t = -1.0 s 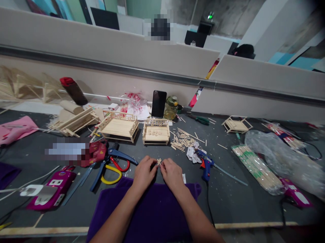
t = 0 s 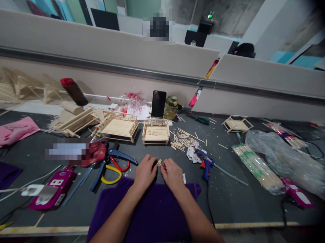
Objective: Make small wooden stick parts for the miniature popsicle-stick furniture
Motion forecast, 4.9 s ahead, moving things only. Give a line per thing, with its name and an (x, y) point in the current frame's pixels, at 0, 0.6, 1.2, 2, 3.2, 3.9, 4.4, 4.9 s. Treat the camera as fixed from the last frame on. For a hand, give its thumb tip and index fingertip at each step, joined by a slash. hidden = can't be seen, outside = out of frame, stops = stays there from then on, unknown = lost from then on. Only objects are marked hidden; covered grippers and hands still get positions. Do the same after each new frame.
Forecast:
right hand: (163, 166)/(163, 168) (164, 166)/(164, 168) (165, 166)/(165, 167) (165, 165)/(164, 167) (166, 161)/(161, 160) stops

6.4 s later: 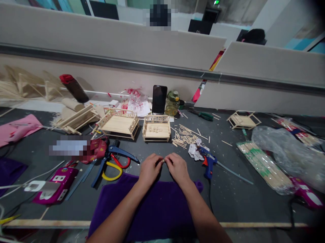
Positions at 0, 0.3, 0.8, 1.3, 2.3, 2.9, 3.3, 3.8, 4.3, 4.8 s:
small wooden stick assembly: (163, 160) (163, 160) (163, 160) (162, 159) (163, 139) stops
left hand: (162, 161)/(164, 161) (162, 161)/(164, 160) (161, 163)/(163, 159) (160, 159)/(162, 159) (162, 138)/(163, 137) (164, 140)/(161, 139) (163, 140)/(161, 138) (164, 141)/(161, 139) stops
right hand: (167, 158)/(165, 162) (168, 158)/(165, 162) (168, 159)/(164, 160) (166, 158)/(164, 159) (166, 139)/(165, 140) stops

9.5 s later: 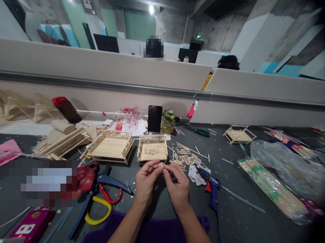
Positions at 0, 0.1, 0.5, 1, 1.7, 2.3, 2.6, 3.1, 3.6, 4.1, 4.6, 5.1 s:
small wooden stick assembly: (161, 165) (162, 165) (162, 165) (166, 168) (170, 176) (169, 175) (169, 175) (169, 175) (165, 170) (164, 171) (180, 180) (181, 179)
left hand: (162, 168)/(159, 161) (162, 168)/(159, 161) (162, 166)/(158, 161) (167, 170)/(164, 166) (167, 175)/(167, 176) (168, 176)/(168, 173) (169, 174)/(168, 176) (170, 176)/(167, 175) (167, 172)/(166, 171) (168, 173)/(165, 171) (180, 182)/(180, 182) (189, 191)/(194, 192)
right hand: (166, 170)/(162, 168) (167, 170)/(163, 169) (168, 168)/(167, 169) (168, 169)/(167, 170) (175, 179)/(173, 180) (172, 179)/(171, 179) (172, 174)/(170, 178) (170, 174)/(170, 176) (176, 178)/(172, 176) (215, 196)/(219, 204) (211, 189)/(215, 190) (213, 189)/(215, 187)

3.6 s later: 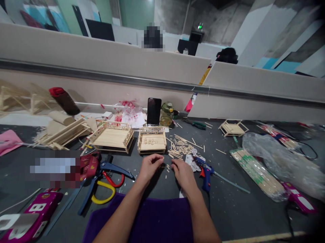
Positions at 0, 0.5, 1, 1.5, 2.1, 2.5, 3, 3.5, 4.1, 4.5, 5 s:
small wooden stick assembly: (163, 158) (163, 158) (177, 166) (178, 165) (179, 164) (169, 155) (167, 155) (167, 155) (168, 155) (168, 155) (163, 163)
blue hot glue gun: (207, 172) (207, 172) (206, 168) (205, 167) (221, 170) (190, 168) (187, 170) (186, 170) (187, 171) (187, 170) (199, 169)
left hand: (165, 160)/(164, 159) (166, 160)/(164, 158) (177, 167)/(177, 167) (185, 176)/(189, 177) (180, 166)/(180, 166) (169, 156)/(167, 155) (168, 156)/(166, 154) (168, 155)/(165, 155) (168, 156)/(166, 155) (168, 156)/(166, 155) (163, 162)/(164, 163)
right hand: (173, 165)/(169, 164) (208, 180)/(211, 187) (204, 174)/(208, 175) (206, 173)/(208, 173) (211, 170)/(207, 170) (181, 171)/(180, 170) (179, 172)/(179, 170) (179, 172)/(180, 169) (179, 174)/(180, 171) (180, 174)/(180, 171) (191, 171)/(186, 175)

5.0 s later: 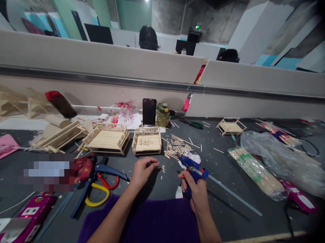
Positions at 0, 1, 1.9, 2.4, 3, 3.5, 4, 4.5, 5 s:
small wooden stick assembly: (158, 164) (160, 166) (162, 161) (156, 157) (157, 157) (156, 157) (157, 157) (157, 157) (152, 155)
blue hot glue gun: (193, 169) (195, 169) (191, 164) (178, 170) (177, 171) (177, 171) (180, 171) (203, 166) (199, 168)
left hand: (158, 163)/(159, 163) (159, 166)/(162, 168) (163, 162)/(161, 160) (156, 159)/(154, 157) (157, 159)/(155, 158) (156, 159)/(154, 157) (157, 159)/(155, 157) (157, 159)/(155, 157) (153, 156)/(150, 155)
right hand: (185, 172)/(180, 176) (186, 170)/(182, 174) (183, 166)/(179, 166) (171, 174)/(171, 174) (170, 176)/(170, 176) (170, 176)/(170, 176) (173, 175)/(170, 177) (203, 163)/(196, 175) (198, 168)/(202, 183)

